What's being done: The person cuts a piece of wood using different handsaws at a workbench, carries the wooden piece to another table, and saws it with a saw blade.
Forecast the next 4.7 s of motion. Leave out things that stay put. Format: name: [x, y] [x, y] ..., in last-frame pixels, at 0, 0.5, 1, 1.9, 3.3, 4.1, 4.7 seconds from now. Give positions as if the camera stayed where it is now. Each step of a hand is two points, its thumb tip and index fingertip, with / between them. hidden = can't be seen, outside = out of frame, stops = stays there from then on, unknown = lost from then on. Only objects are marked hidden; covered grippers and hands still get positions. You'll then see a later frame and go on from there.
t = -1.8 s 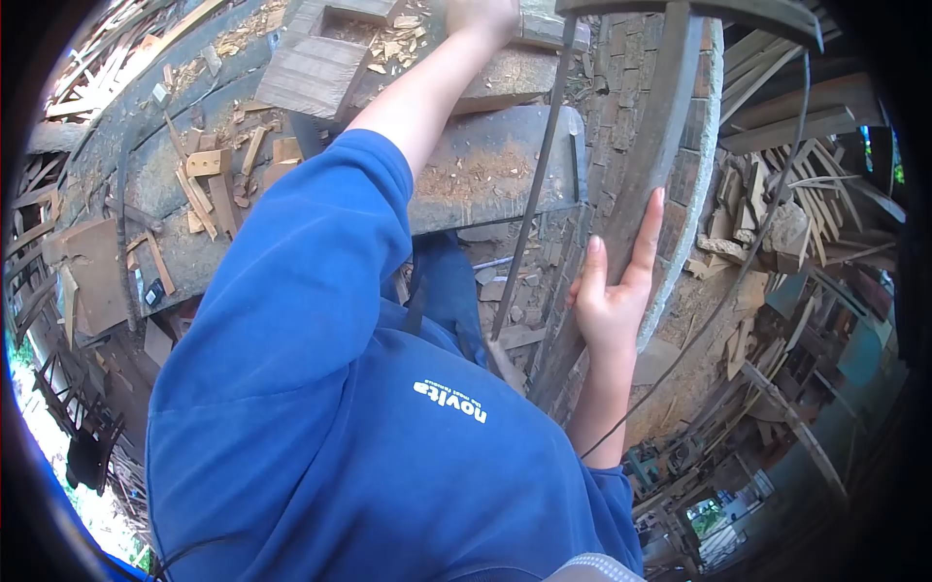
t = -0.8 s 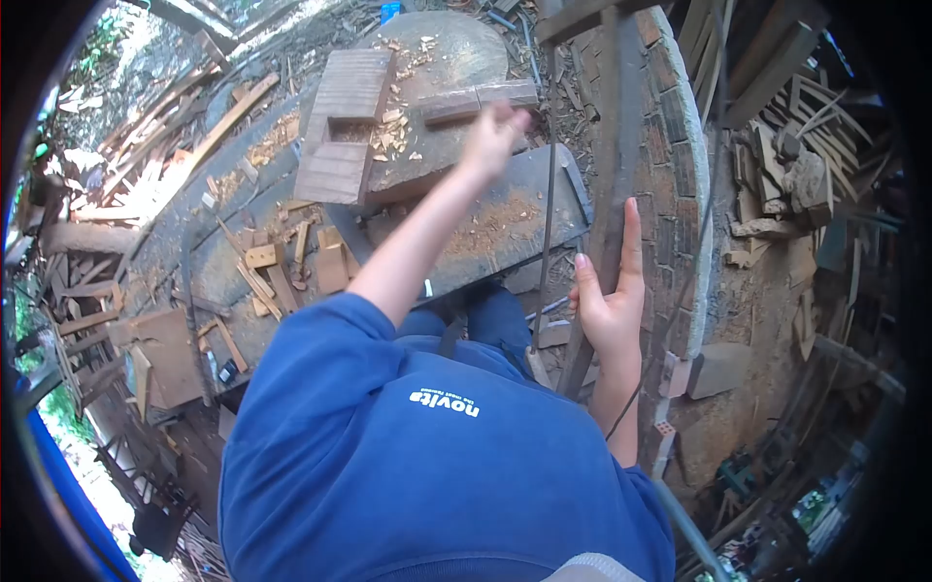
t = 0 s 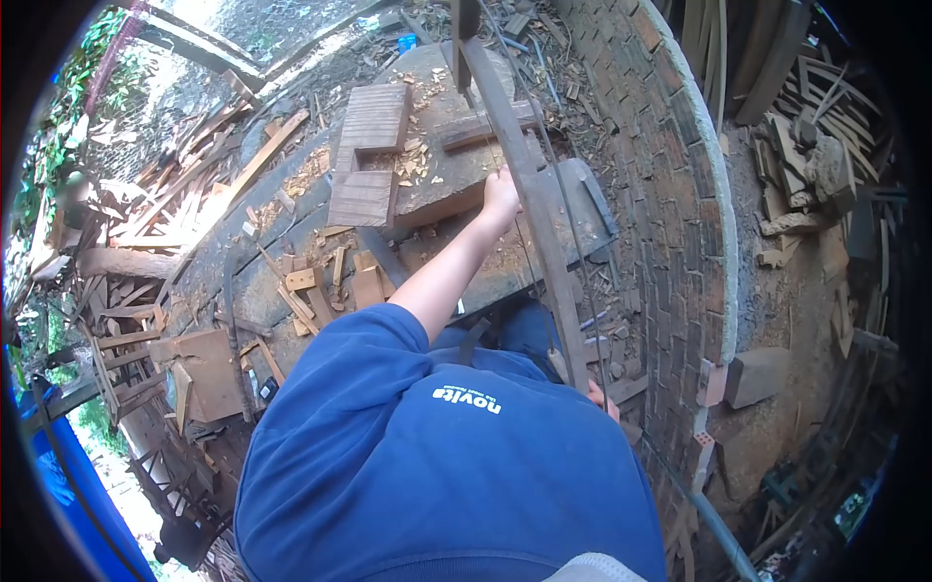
wooden frame bow saw: [536, 211] [544, 197] [546, 195] [549, 195] [548, 195] [553, 184] [559, 181]
left hand: [508, 160]/[517, 174] [516, 160]/[522, 173] [516, 161]/[524, 177] [516, 166]/[523, 180] [518, 170]/[525, 190] [472, 107]/[467, 115] [466, 102]/[461, 109]
right hand: [611, 399]/[580, 403] [581, 403]/[576, 392] [583, 406]/[581, 398] [581, 402]/[577, 400] [582, 399]/[580, 392] [587, 385]/[595, 357] [604, 368]/[609, 342]

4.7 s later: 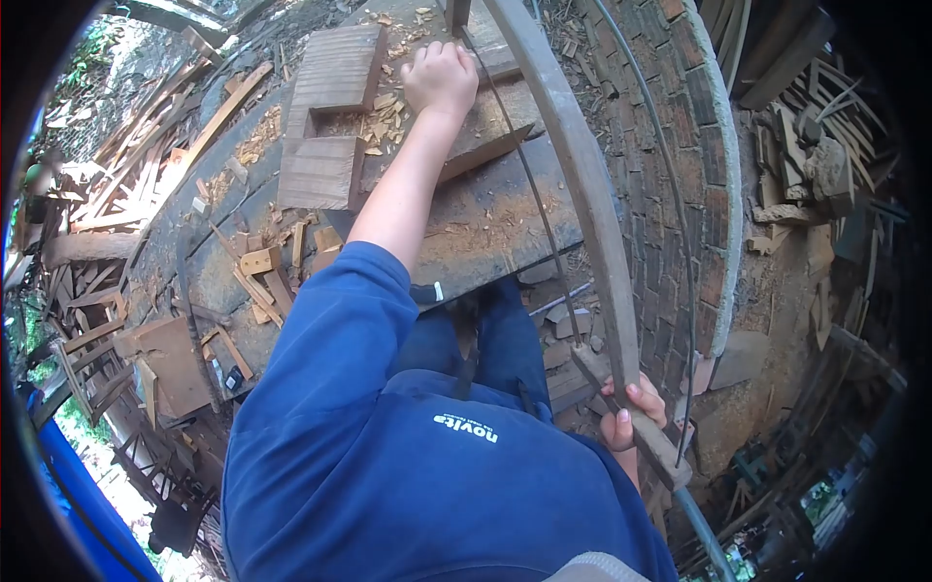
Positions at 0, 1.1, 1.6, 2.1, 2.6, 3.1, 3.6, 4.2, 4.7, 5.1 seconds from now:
wooden frame bow saw: [585, 167] [597, 134] [586, 87] [520, 68] [542, 96] [551, 129] [533, 121] [513, 60] [564, 99] [599, 76]
short rectangular wood piece: [485, 67] [494, 65] [507, 59] [501, 64] [500, 65] [494, 58] [486, 47] [485, 51] [488, 59] [475, 53]
left hand: [459, 49]/[451, 58] [463, 47]/[455, 54] [468, 51]/[460, 53] [467, 50]/[460, 50] [467, 48]/[461, 55] [457, 38]/[453, 49] [450, 33]/[445, 44] [453, 30]/[448, 37] [454, 35]/[449, 44] [451, 60]/[442, 48]
right hand: [621, 412]/[631, 385] [685, 398]/[689, 361] [714, 373]/[714, 333] [572, 234]/[582, 191] [592, 329]/[605, 298] [579, 368]/[594, 339] [565, 330]/[581, 303] [545, 193]/[551, 160] [624, 395]/[649, 356] [733, 378]/[739, 322]

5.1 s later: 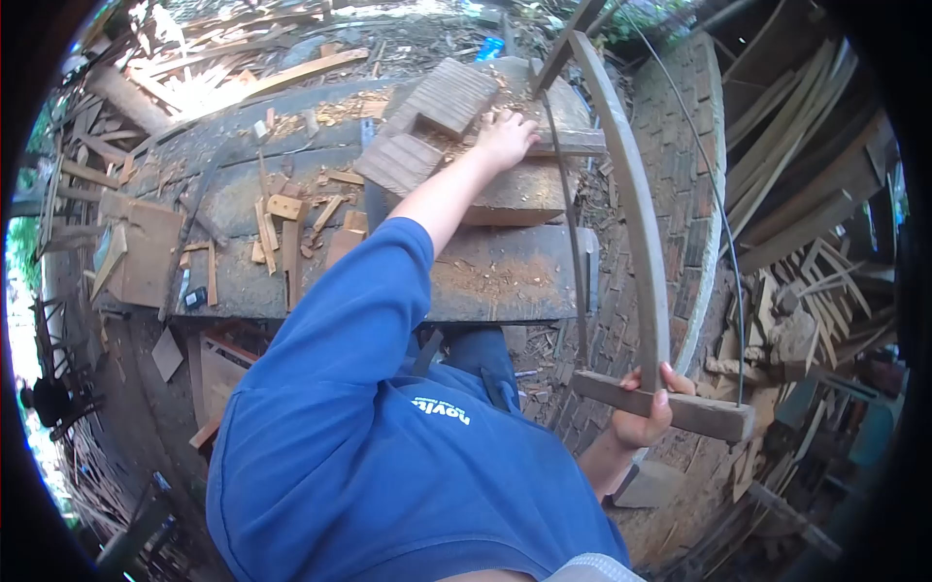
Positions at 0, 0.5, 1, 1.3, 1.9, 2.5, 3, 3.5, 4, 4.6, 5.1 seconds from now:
wooden frame bow saw: [635, 189] [740, 136] [305, 18] [216, 99] [245, 196] [250, 185] stops
handsaw with black and white handle: [377, 211] [377, 211] [377, 211] [377, 211] [377, 211] [368, 201] [370, 221] [392, 255] [634, 266] [704, 277] [562, 198]
left hand: [536, 138]/[532, 127] [534, 157]/[526, 134] [276, 347]/[272, 340] [262, 421]/[262, 419] [258, 413]/[261, 413] [266, 405]/[268, 406] [272, 337]/[274, 336] [265, 329]/[266, 329] [342, 334]/[332, 334] [451, 362]/[441, 352] [539, 121]/[529, 126]
right hand: [663, 397]/[673, 363] [767, 460]/[783, 414] [399, 41]/[368, 57] [219, 128]/[220, 129] [262, 267]/[267, 271] [367, 309]/[393, 270] [374, 303]/[399, 277] [395, 305]/[404, 276] [618, 367]/[638, 340] [659, 383]/[684, 361] [559, 257]/[570, 246]

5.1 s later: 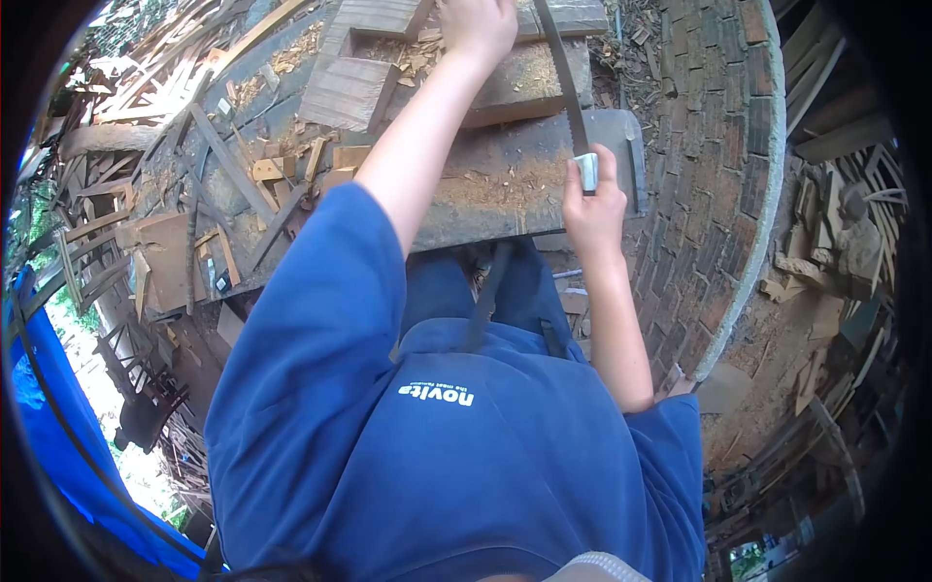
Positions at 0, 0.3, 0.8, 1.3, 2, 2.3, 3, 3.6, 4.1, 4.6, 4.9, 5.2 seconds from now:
short rectangular wood piece: [539, 19] [541, 20] [547, 24] [540, 22] [540, 25] [539, 34] [590, 58] [599, 66] [599, 59] [598, 51] [597, 42] [596, 44]
handsaw with black and white handle: [565, 80] [573, 100] [583, 105] [555, 52] [547, 72] [545, 81] [588, 129] [577, 105] [560, 96] [545, 88] [532, 120] [533, 86]
left hand: outside outside/[495, 7] outside outside/[498, 4] outside/[498, 3] outside/[498, 1] [570, 23]/[554, 29] [570, 20]/[556, 22] unknown
right hand: [572, 164]/[586, 147] [578, 196]/[592, 180] [583, 206]/[596, 191] [553, 136]/[563, 124] [545, 152]/[556, 142] [539, 145]/[549, 136] [554, 221]/[564, 213] [563, 161]/[576, 151] unknown

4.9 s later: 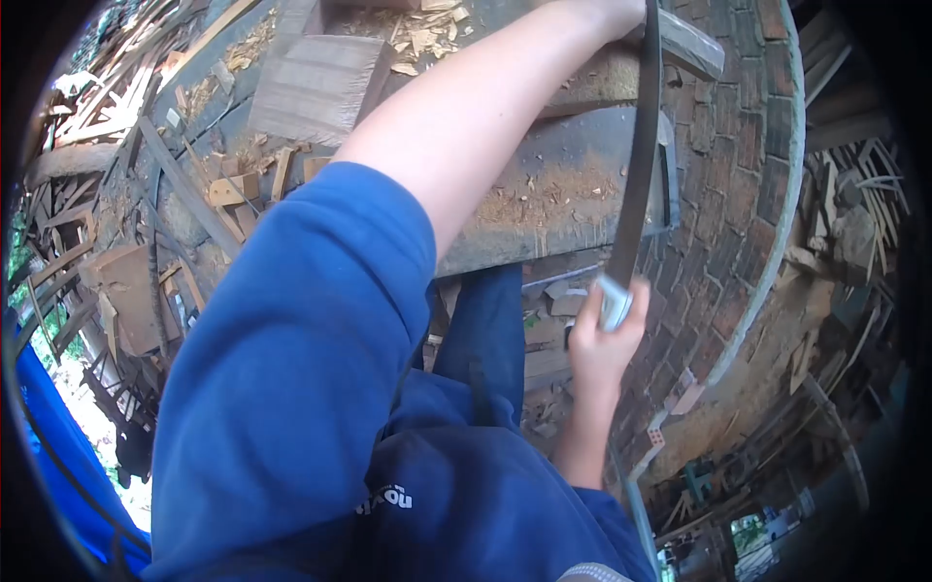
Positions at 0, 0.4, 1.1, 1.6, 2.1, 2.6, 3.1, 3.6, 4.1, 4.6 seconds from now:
short rectangular wood piece: [663, 33] [662, 36] [657, 14] [650, 13] [652, 13] [652, 13] [666, 15] [698, 39] [682, 28] [684, 55]
handsaw with black and white handle: [642, 153] [648, 95] [649, 45] [647, 150] [647, 97] [636, 151] [658, 106] [683, 120] [680, 90] [664, 142]
right hand: [604, 248]/[619, 237] [614, 222]/[626, 208] [629, 165]/[641, 155] [620, 269]/[632, 265] [625, 235]/[637, 229] [596, 315]/[611, 313] [632, 234]/[644, 231] [630, 243]/[643, 240] [643, 207]/[657, 200] [627, 231]/[641, 226]

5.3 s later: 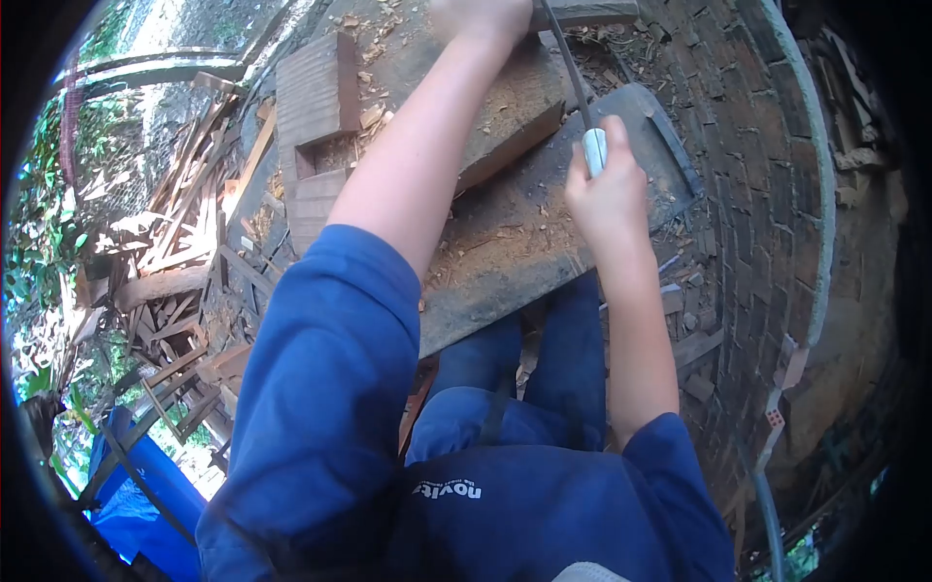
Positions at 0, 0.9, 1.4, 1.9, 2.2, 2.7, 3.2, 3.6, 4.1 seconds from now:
short rectangular wood piece: [553, 12] [566, 18] [557, 0] [569, 10] outside [563, 15] [552, 32] [531, 21] [537, 19]
handsaw with black and white handle: [569, 61] [575, 67] outside hidden [799, 80] [774, 188] [767, 168] [697, 141] [600, 109]
left hand: outside outside outside outside [553, 17]/outside [548, 59]/[528, 16] [530, 69]/[513, 32] [507, 22]/[503, 6] [489, 0]/[476, 10]
right hand: [583, 168]/[597, 151] [582, 175]/[602, 166] outside unknown

